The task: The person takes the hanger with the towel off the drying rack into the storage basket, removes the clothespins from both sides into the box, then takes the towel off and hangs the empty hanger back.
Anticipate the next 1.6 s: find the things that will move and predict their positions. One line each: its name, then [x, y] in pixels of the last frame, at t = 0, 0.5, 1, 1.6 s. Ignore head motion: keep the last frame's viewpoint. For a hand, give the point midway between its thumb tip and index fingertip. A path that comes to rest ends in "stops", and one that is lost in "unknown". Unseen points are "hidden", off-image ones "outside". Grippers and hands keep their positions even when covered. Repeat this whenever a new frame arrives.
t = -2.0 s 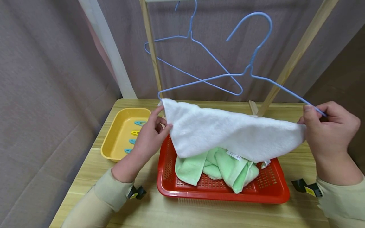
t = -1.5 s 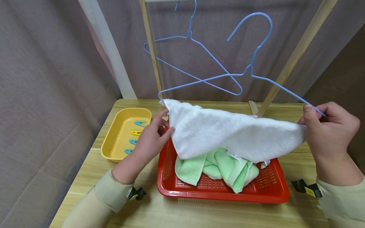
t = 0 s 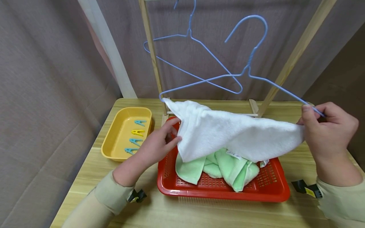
left hand: [188, 129] [188, 132] [185, 134] [179, 131]

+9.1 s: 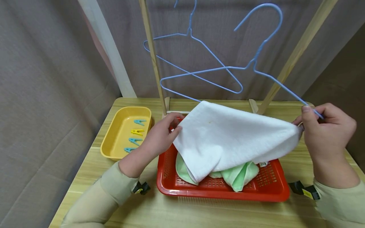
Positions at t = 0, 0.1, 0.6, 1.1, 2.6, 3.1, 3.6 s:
blue wire hanger: [252, 67] [252, 67] [250, 68] [252, 69] [249, 68] stops
left hand: [189, 123] [189, 124] [189, 126] [189, 130] [197, 120] [200, 117] [201, 119]

